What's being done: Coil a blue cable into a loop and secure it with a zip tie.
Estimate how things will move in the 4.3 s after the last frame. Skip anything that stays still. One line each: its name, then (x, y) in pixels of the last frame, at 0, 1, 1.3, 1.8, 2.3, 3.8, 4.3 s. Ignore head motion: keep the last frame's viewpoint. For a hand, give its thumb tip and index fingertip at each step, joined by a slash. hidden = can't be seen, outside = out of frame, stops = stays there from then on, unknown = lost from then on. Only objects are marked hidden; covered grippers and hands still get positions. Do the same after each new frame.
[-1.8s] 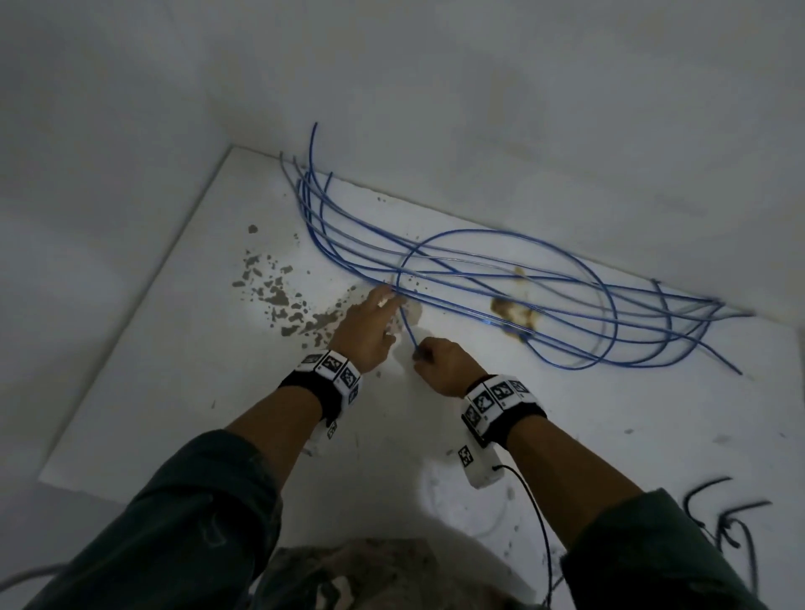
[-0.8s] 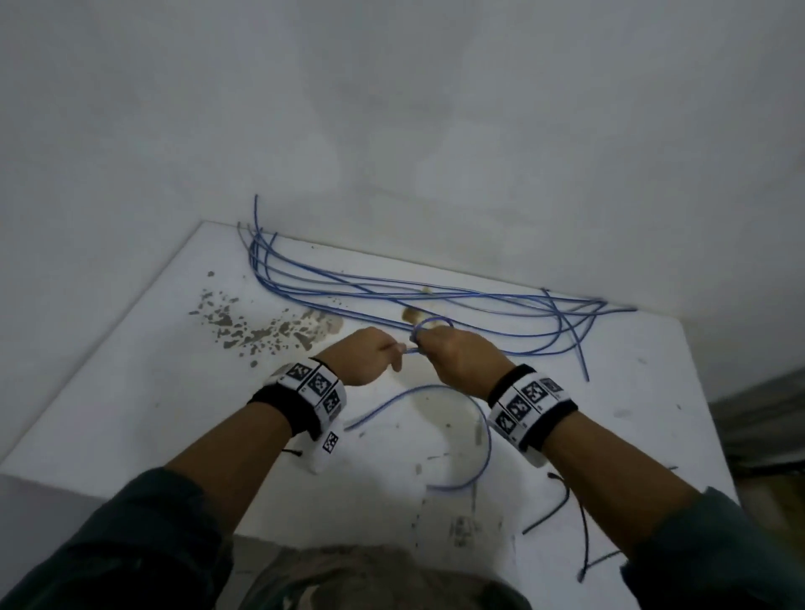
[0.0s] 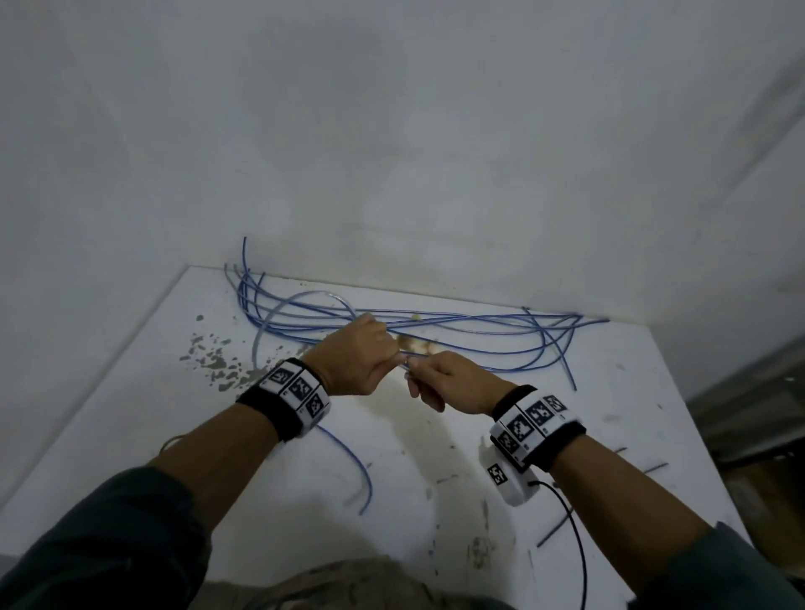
blue cable: (340, 308) (386, 352) (385, 345) (376, 322) (392, 339) (374, 304) (392, 327)
left hand: (402, 351)/(382, 362) (374, 311)/(387, 320) (376, 309)/(391, 317) (351, 295)/(364, 311) (384, 314)/(391, 326) (341, 277)/(340, 301) (373, 319)/(389, 298)
right hand: (407, 359)/(416, 397) (403, 315)/(394, 331) (396, 311)/(390, 324) (412, 299)/(402, 317) (406, 302)/(393, 316) (410, 311)/(410, 305) (400, 305)/(395, 298)

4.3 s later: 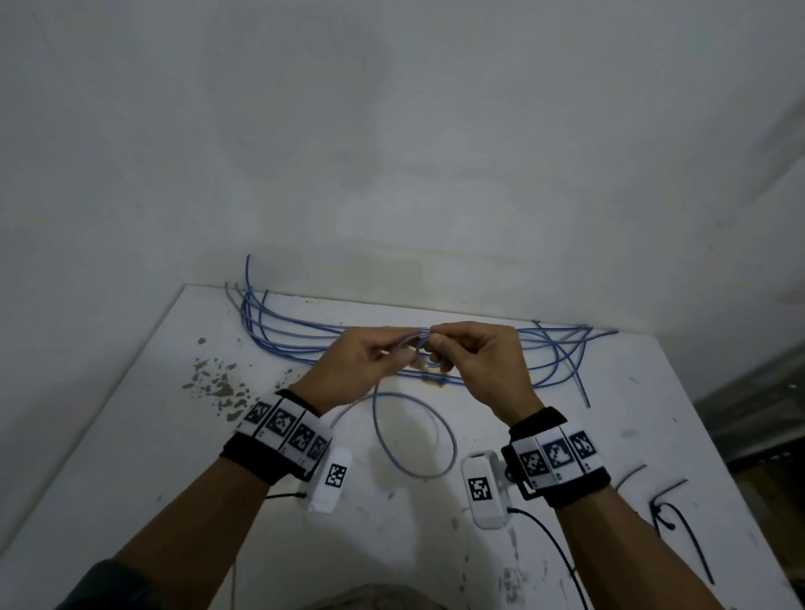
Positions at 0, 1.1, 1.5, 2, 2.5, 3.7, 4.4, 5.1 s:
blue cable: (418, 355) (418, 335) (411, 317) (413, 317) (409, 339) (413, 346) (415, 340) (427, 303)
left hand: (407, 353)/(423, 331) (411, 329)/(415, 342) (404, 307)/(414, 319) (413, 308)/(419, 317) (404, 332)/(403, 340) (406, 340)/(402, 349) (380, 295)/(379, 326) (420, 301)/(430, 306)
right hand: (435, 338)/(431, 332) (424, 337)/(428, 335) (424, 316)/(412, 326) (434, 305)/(427, 305) (420, 342)/(418, 340) (418, 335)/(417, 351) (422, 328)/(415, 335) (447, 292)/(434, 289)

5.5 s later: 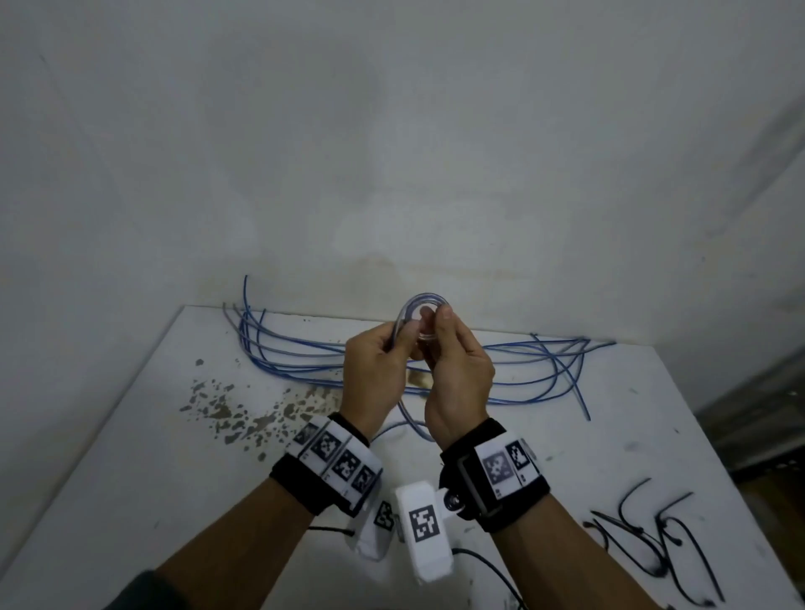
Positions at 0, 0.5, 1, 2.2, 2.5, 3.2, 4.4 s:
blue cable: (423, 321) (420, 353) (413, 339) (417, 359) (405, 363) (411, 370) (400, 344)
left hand: (413, 323)/(423, 340) (414, 343)/(416, 355) (404, 325)/(420, 336) (411, 355)/(400, 370) (401, 362)/(393, 377) (404, 373)/(389, 381) (390, 338)/(394, 326)
right hand: (440, 314)/(428, 311) (419, 331)/(415, 348) (429, 321)/(415, 326) (424, 338)/(419, 354) (421, 345)/(415, 364) (409, 323)/(417, 386) (415, 345)/(407, 336)

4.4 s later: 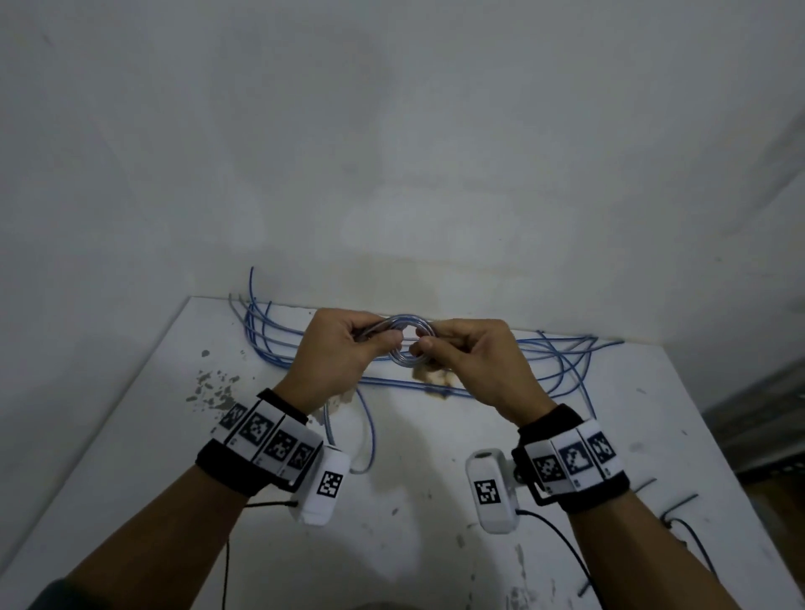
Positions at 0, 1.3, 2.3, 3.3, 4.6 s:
blue cable: (407, 340) (410, 336) (397, 293) (415, 319) (443, 365)
left hand: (397, 334)/(402, 322) (402, 330)/(413, 319) (380, 289)/(387, 287) (402, 320)/(404, 315) (425, 331)/(431, 335)
right hand: (423, 341)/(414, 332) (433, 324)/(411, 340) (391, 360)/(384, 372) (454, 310)/(450, 301) (447, 359)/(446, 358)

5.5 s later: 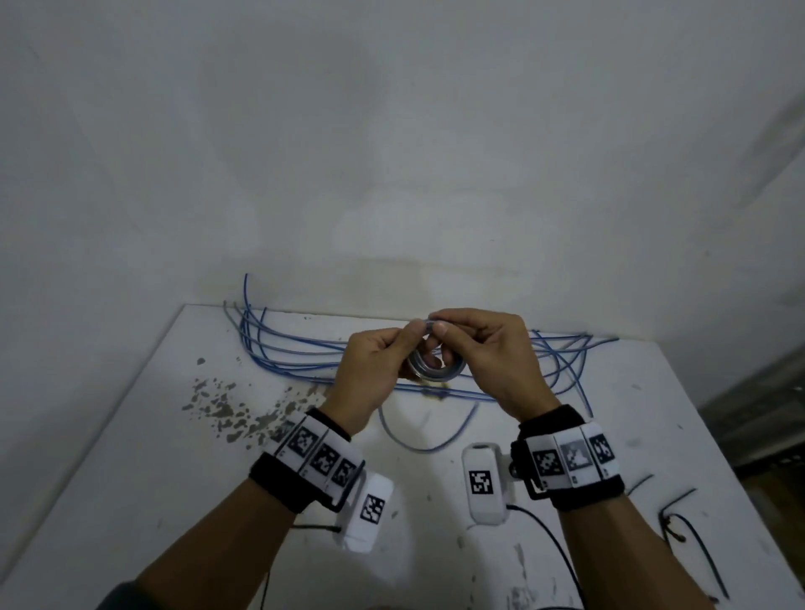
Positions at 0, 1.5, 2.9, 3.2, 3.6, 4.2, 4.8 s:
blue cable: (434, 355) (416, 353) (410, 345) (406, 347) (405, 334) (414, 324) (414, 324)
left hand: (420, 324)/(433, 342) (422, 321)/(425, 352) (396, 323)/(411, 324) (411, 336)/(411, 325) (405, 326)/(404, 327) stops
right hand: (439, 325)/(430, 321) (442, 303)/(425, 346) (419, 319)/(406, 319) (419, 319)/(422, 319) (416, 343)/(421, 328) (448, 323)/(435, 320) (457, 318)/(448, 316)

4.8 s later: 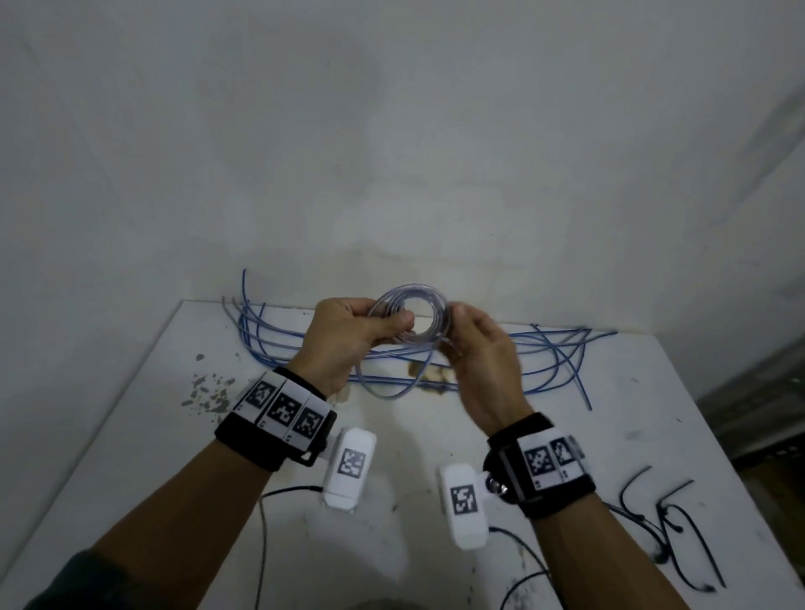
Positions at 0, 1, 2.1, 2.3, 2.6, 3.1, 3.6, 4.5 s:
blue cable: (413, 317) (411, 338) (427, 345) (424, 336) (415, 324) (423, 326) (420, 323) (425, 320)
left hand: (409, 318)/(406, 317) (418, 342)/(410, 334) (390, 298)/(401, 328) (396, 321)/(418, 331) (415, 321)/(428, 329) (416, 323)/(422, 330) (413, 321)/(419, 330) (421, 323)/(426, 329)
right hand: (456, 310)/(447, 309) (429, 293)/(429, 333) (428, 310)/(424, 318) (436, 300)/(426, 301) (441, 289)/(425, 289) (438, 319)/(440, 313) (432, 330)/(436, 323) (449, 309)/(440, 314)

